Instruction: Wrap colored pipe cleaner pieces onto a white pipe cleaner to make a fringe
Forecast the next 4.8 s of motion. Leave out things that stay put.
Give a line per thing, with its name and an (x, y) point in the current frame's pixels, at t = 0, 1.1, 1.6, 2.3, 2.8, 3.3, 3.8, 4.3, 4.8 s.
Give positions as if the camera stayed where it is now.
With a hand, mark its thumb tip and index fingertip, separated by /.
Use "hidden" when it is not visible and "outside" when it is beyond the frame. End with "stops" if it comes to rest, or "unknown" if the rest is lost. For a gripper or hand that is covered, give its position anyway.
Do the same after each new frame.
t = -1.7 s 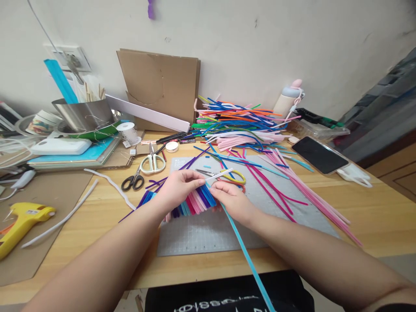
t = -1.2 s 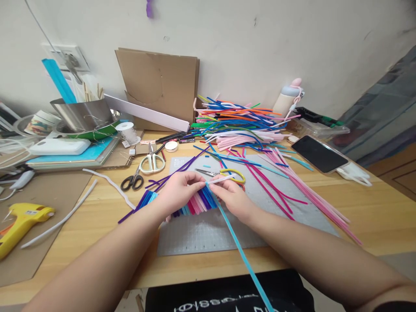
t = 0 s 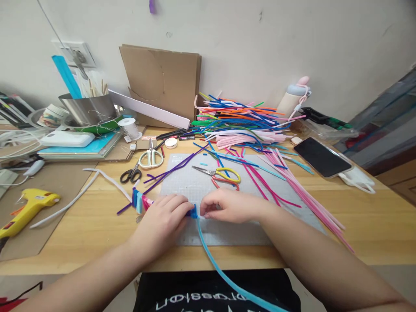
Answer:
multicolored pipe cleaner fringe on white stems: (148, 204) (161, 216) (160, 216) (160, 217) (161, 216) (161, 216) (158, 212) (142, 199) (155, 192)
light blue pipe cleaner: (220, 272) (259, 269) (259, 269) (265, 278) (271, 286) (272, 286) (263, 278) (232, 249) (242, 233)
left hand: (187, 216)/(193, 211) (184, 244)/(198, 227) (193, 247)/(201, 225) (196, 246)/(203, 231) (199, 244)/(200, 240) (196, 244)/(200, 234) (187, 233)/(194, 214) (196, 189)/(198, 188) (203, 180)/(207, 179)
right hand: (209, 217)/(203, 219) (208, 231)/(212, 221) (208, 231)/(211, 221) (208, 230)/(212, 221) (207, 231)/(212, 221) (209, 229)/(208, 222) (208, 222)/(208, 222) (208, 176)/(208, 182) (207, 178)/(207, 181)

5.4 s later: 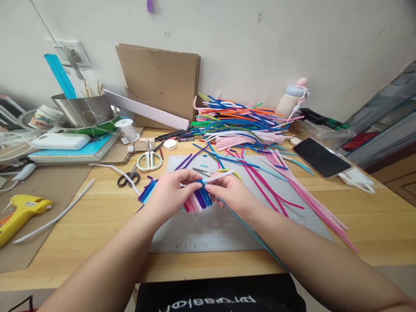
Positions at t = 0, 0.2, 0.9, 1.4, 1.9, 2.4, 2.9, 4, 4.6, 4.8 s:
multicolored pipe cleaner fringe on white stems: (188, 203) (187, 202) (185, 198) (184, 197) (179, 196) (176, 197) (172, 198) (170, 197) (170, 203) (171, 205)
light blue pipe cleaner: (247, 227) (245, 231) (242, 228) (241, 233) (228, 240) (223, 234) (211, 240) (235, 230) (212, 162) (194, 164)
left hand: (201, 183)/(203, 183) (201, 183)/(203, 182) (200, 179)/(198, 180) (198, 177)/(197, 175) (196, 174)/(194, 173) (194, 171)/(191, 172) (192, 172)/(190, 174) (187, 169)/(186, 170) (194, 183)/(195, 180) (196, 186)/(196, 186)
right hand: (205, 186)/(205, 188) (204, 187)/(205, 189) (204, 187)/(204, 187) (200, 191)/(199, 196) (199, 192)/(198, 200) (199, 195)/(202, 193) (198, 200)/(201, 195) (206, 190)/(204, 212) (198, 200)/(199, 211) (197, 205)/(199, 215)

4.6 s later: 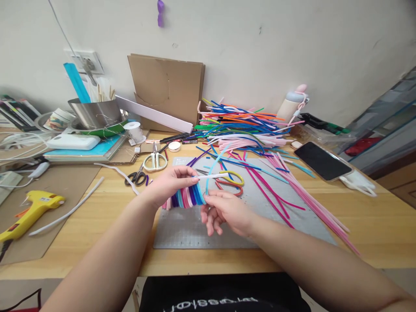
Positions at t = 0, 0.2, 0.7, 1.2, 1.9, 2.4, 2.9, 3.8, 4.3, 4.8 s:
multicolored pipe cleaner fringe on white stems: (177, 199) (177, 201) (177, 197) (177, 197) (176, 198) (176, 196) (179, 197) (184, 210) stops
light blue pipe cleaner: (216, 161) (199, 163) (190, 156) (191, 161) (189, 156) (183, 154) (186, 152) (209, 166) (215, 165) (215, 169)
left hand: (199, 180)/(200, 178) (201, 183)/(201, 184) (200, 176)/(196, 176) (201, 176)/(193, 177) (198, 176)/(196, 179) (197, 172)/(194, 178) (200, 174)/(196, 179) (206, 197)/(204, 202) (208, 196)/(208, 199) (207, 195)/(204, 200)
right hand: (203, 197)/(203, 208) (201, 202)/(204, 212) (201, 195)/(203, 204) (202, 194)/(202, 204) (202, 195)/(205, 205) (201, 193)/(202, 202) (200, 194)/(201, 205) (213, 186)/(210, 185) (208, 188)/(212, 191) (208, 193)/(209, 194)

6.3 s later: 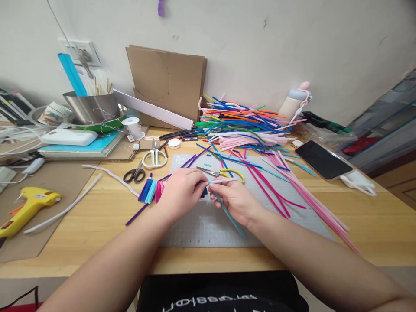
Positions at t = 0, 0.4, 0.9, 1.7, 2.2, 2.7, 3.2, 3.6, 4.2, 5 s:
multicolored pipe cleaner fringe on white stems: (158, 192) (191, 198) (188, 205) (180, 199) (181, 200) (181, 198) (179, 197) stops
light blue pipe cleaner: (228, 211) (231, 210) (211, 197) (220, 209) (209, 188) (224, 205) (204, 181) (203, 181) (216, 204) (203, 183)
left hand: (206, 183)/(208, 186) (208, 181)/(209, 184) (209, 183)/(209, 189) (203, 174)/(199, 177) (204, 174)/(201, 178) (202, 171)/(198, 175) (196, 167)/(195, 172) stops
right hand: (209, 186)/(209, 186) (211, 185)/(211, 184) (208, 187)/(213, 186) (211, 182)/(209, 190) (206, 192)/(202, 188) (210, 181)/(208, 190) (208, 186)/(209, 190) (207, 189)/(208, 191) (206, 195)/(210, 193) (211, 180)/(214, 200)

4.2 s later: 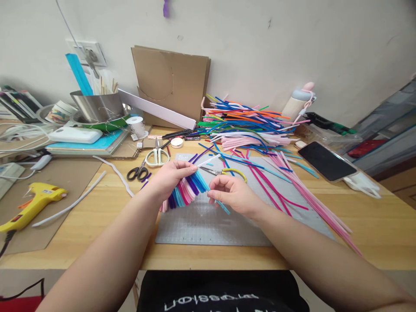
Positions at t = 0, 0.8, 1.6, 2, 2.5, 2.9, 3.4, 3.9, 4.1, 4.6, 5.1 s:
light blue pipe cleaner: (218, 202) (206, 182) (206, 189) (206, 188) (203, 176) (203, 176) (205, 177) (205, 178) (206, 177) (203, 174) (205, 174)
left hand: (198, 168)/(196, 172) (199, 167)/(196, 171) (207, 180)/(205, 183) (206, 177)/(202, 179) (203, 168)/(198, 172) (204, 167)/(198, 171) (206, 170)/(201, 173) (205, 172)/(201, 174) (203, 170)/(199, 172) (201, 166)/(196, 170) (201, 166)/(198, 168)
right hand: (208, 193)/(212, 191) (214, 178)/(216, 198) (207, 194)/(207, 200) (207, 188)/(206, 195) (207, 187)/(208, 197) (208, 187)/(208, 197) (208, 185)/(210, 197) (209, 185)/(210, 197) (214, 177)/(210, 192) (209, 183)/(209, 193) (213, 179)/(210, 184)

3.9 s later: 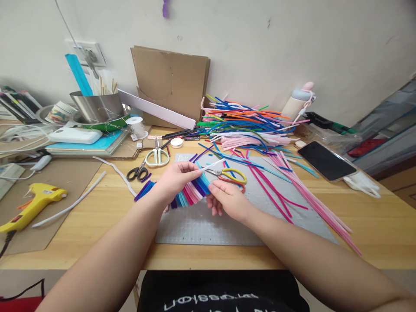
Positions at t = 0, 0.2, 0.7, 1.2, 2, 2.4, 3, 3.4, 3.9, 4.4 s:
multicolored pipe cleaner fringe on white stems: (181, 197) (181, 196) (181, 194) (183, 193) (162, 189) (187, 192) (188, 194) (190, 193) stops
left hand: (205, 172)/(201, 174) (202, 170)/(198, 172) (200, 166)/(196, 170) (201, 166)/(198, 168) (212, 177)/(210, 174) (209, 173)/(205, 174) (211, 178)/(207, 178) stops
right hand: (209, 185)/(210, 197) (214, 177)/(210, 192) (209, 183)/(209, 193) (213, 179)/(210, 184) (215, 178)/(215, 178) (219, 177)/(215, 178) (216, 180)/(217, 181) (215, 182)/(214, 182) stops

